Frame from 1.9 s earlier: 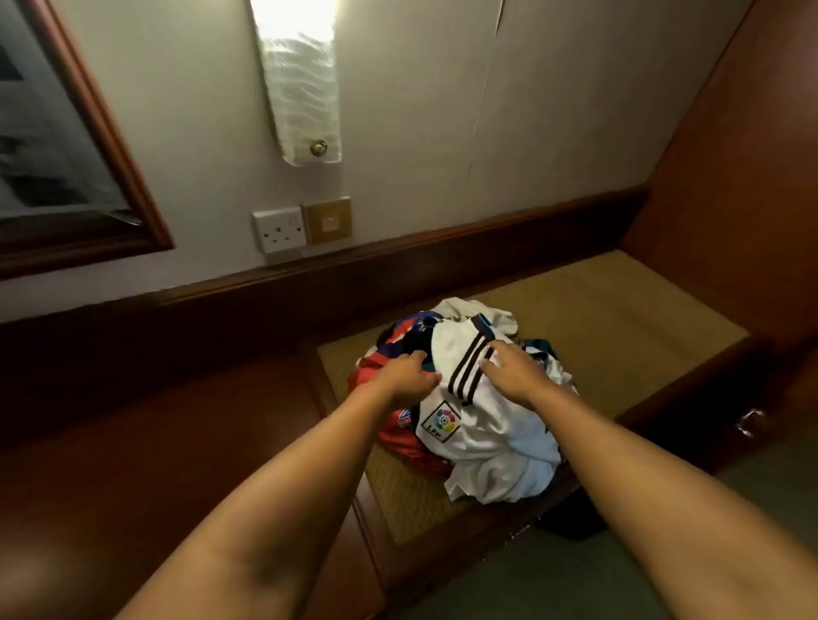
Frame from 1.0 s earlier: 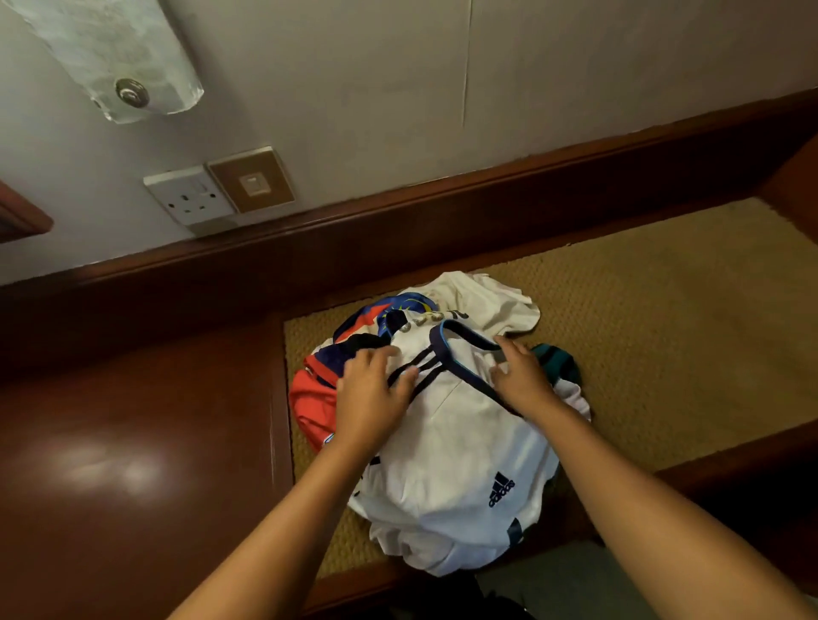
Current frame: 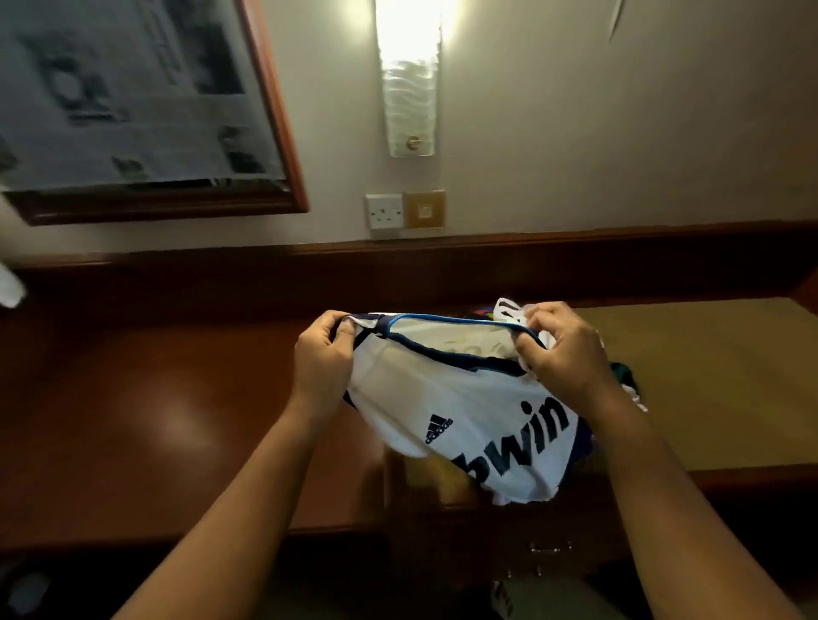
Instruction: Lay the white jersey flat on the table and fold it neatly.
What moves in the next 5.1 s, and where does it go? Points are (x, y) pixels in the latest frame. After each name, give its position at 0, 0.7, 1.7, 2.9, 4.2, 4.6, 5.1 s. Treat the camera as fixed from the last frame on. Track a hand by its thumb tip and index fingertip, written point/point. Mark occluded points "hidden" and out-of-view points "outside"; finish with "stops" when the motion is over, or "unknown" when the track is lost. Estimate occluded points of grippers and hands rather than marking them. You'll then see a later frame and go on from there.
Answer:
white Alonso 14 jersey: (467, 407) (167, 563) outside outside outside (8, 609) (62, 559)
left hand: (348, 320)/(364, 326) outside outside outside outside outside outside
right hand: (517, 335)/(524, 343) (265, 396)/(251, 405) (87, 410)/(68, 404) (73, 491)/(94, 481) (155, 500)/(150, 509) (191, 474)/(168, 473) (258, 421)/(250, 430)

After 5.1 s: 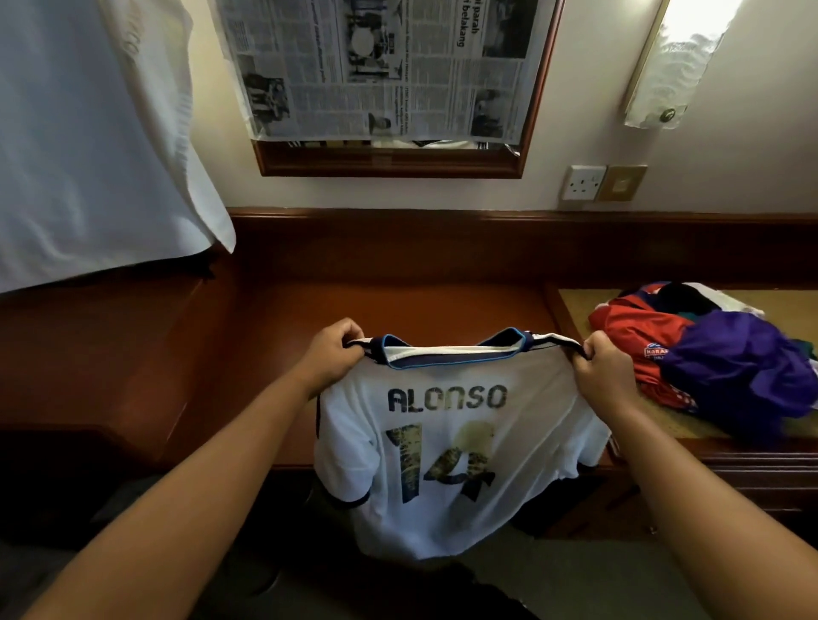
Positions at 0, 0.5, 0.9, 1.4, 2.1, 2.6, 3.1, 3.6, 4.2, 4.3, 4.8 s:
white Alonso 14 jersey: (441, 458) (463, 389) (472, 378) (465, 369) (455, 367) (452, 364) (461, 378) (478, 363) (482, 358) (485, 354) (484, 361)
left hand: (359, 349)/(362, 347) (393, 293)/(385, 307) (373, 303)/(375, 310) (382, 289)/(375, 299) (410, 334)/(397, 324) (413, 323)/(401, 312) (493, 334)/(488, 315) (499, 319)/(494, 304) (540, 301)/(541, 301) (537, 302)/(537, 297) (563, 297)/(562, 297)
right hand: (579, 356)/(587, 361) (554, 308)/(559, 306) (534, 293)/(533, 295) (525, 287)/(522, 288) (487, 329)/(493, 322) (513, 313)/(519, 311) (561, 343)/(563, 343) (595, 313)/(594, 303) (588, 330)/(584, 325) (597, 334)/(595, 334) (592, 349)/(599, 347)

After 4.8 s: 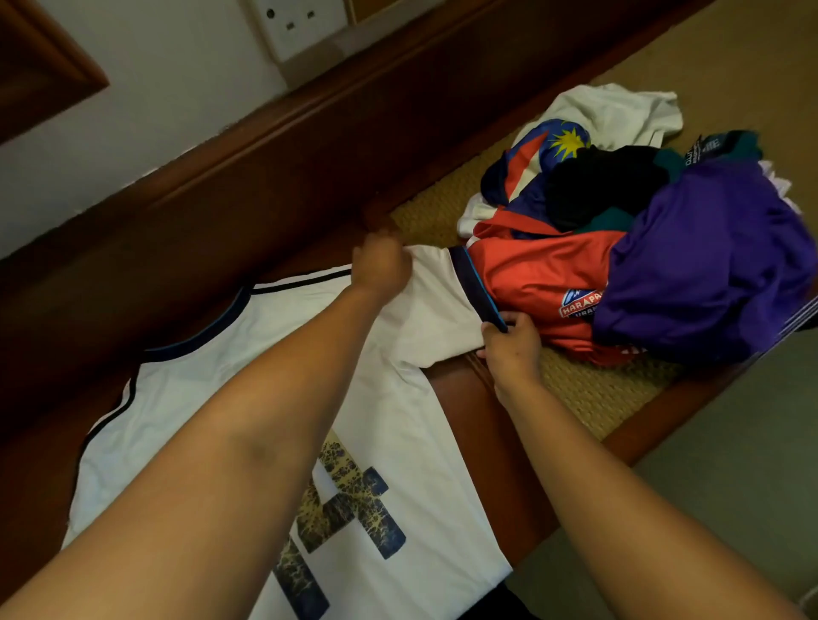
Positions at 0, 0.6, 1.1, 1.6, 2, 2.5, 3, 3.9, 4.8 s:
white Alonso 14 jersey: (339, 460) (322, 480) (316, 494) (303, 494) (278, 502) (275, 504) (264, 504) (292, 522) (292, 549)
left hand: (402, 248)/(401, 241) (305, 383)/(274, 360) (264, 447)/(235, 423) (152, 561)/(113, 546) (84, 609)/(51, 589) (17, 606)/outside (118, 556)/(96, 523) outside outside
right hand: (481, 326)/(489, 317) (415, 305)/(425, 265) (334, 382)/(341, 343) (253, 479)/(250, 430) (217, 481)/(239, 426) (130, 451)/(131, 410) (214, 507)/(238, 448) (447, 539)/(462, 506) (495, 511)/(492, 480)

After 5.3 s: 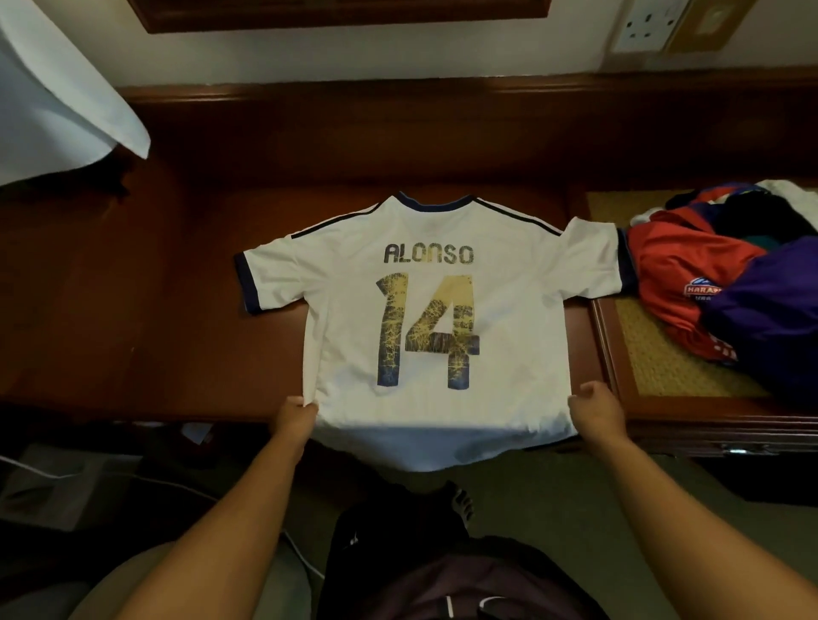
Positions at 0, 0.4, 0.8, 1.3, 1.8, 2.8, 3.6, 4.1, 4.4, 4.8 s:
white Alonso 14 jersey: (431, 332) (430, 330) (427, 337) (428, 338) (426, 341) (428, 351) (464, 317) (454, 290) (467, 284) (479, 296)
left hand: (314, 405)/(306, 402) (306, 407)/(308, 412) (291, 434)/(297, 435) (323, 434)/(309, 426) (290, 426)/(290, 425) (382, 362)/(379, 352) (502, 242)/(490, 220) (496, 223)/(484, 201) (577, 225)/(576, 209) (609, 228)/(610, 226)
right hand: (574, 400)/(579, 393) (558, 398)/(562, 399) (578, 427)/(579, 424) (556, 437)/(565, 440) (582, 441)/(585, 437) (554, 382)/(553, 371) (582, 273)/(597, 249) (586, 265)/(606, 250) (612, 283)/(624, 279) (621, 283)/(630, 292)

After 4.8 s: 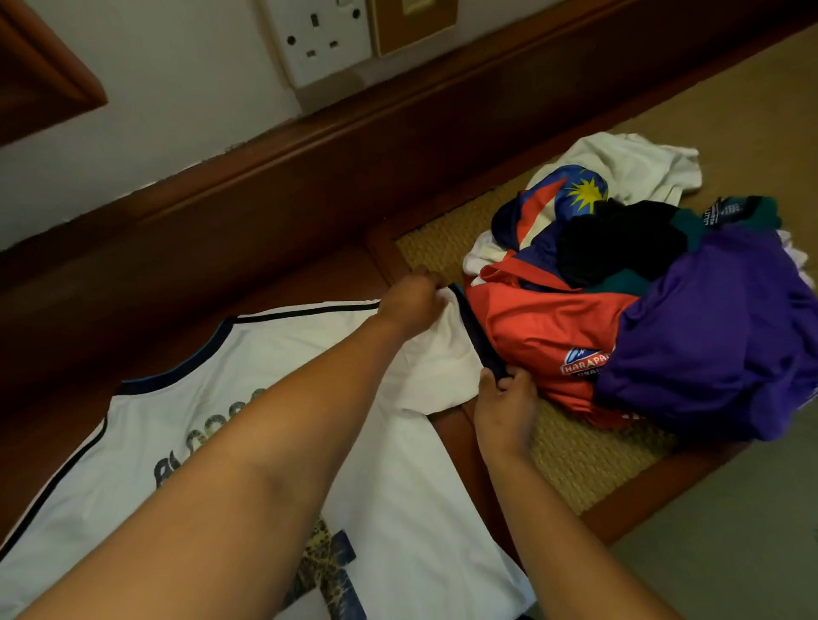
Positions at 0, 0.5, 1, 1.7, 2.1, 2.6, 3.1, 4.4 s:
white Alonso 14 jersey: (320, 499) (287, 496) (270, 523) (277, 529) (285, 533) (279, 539) (263, 554) (283, 599)
left hand: (442, 293)/(442, 281) (396, 289)/(408, 292) (260, 363)/(276, 346) (231, 388)/(239, 391) (252, 410)/(222, 396) (248, 445)/(227, 418) (349, 495)/(333, 450) (422, 510)/(425, 522)
right hand: (487, 372)/(503, 371) (458, 373)/(464, 351) (304, 471)/(297, 443) (342, 334)/(324, 326) (330, 322)/(317, 305) (401, 478)/(405, 435) (445, 543)/(464, 514) outside

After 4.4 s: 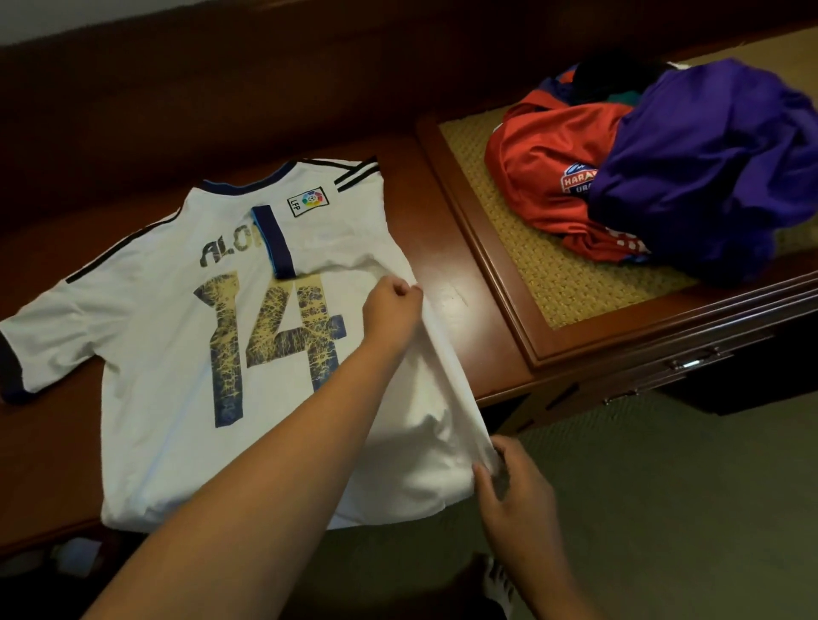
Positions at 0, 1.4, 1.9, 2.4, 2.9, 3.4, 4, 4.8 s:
left hand: (412, 283)/(413, 295) (414, 387)/(409, 399) (430, 485)/(427, 469) (418, 514)/(409, 501) (351, 499)/(343, 475) (308, 330)/(308, 325) (284, 212)/(258, 224) (239, 229)/(223, 227)
right hand: (474, 463)/(472, 444) (441, 447)/(440, 443) (448, 448)/(436, 450) (435, 467)/(442, 451) (453, 466)/(449, 455) (408, 311)/(401, 301) (361, 172)/(351, 156) (356, 170)/(351, 163)

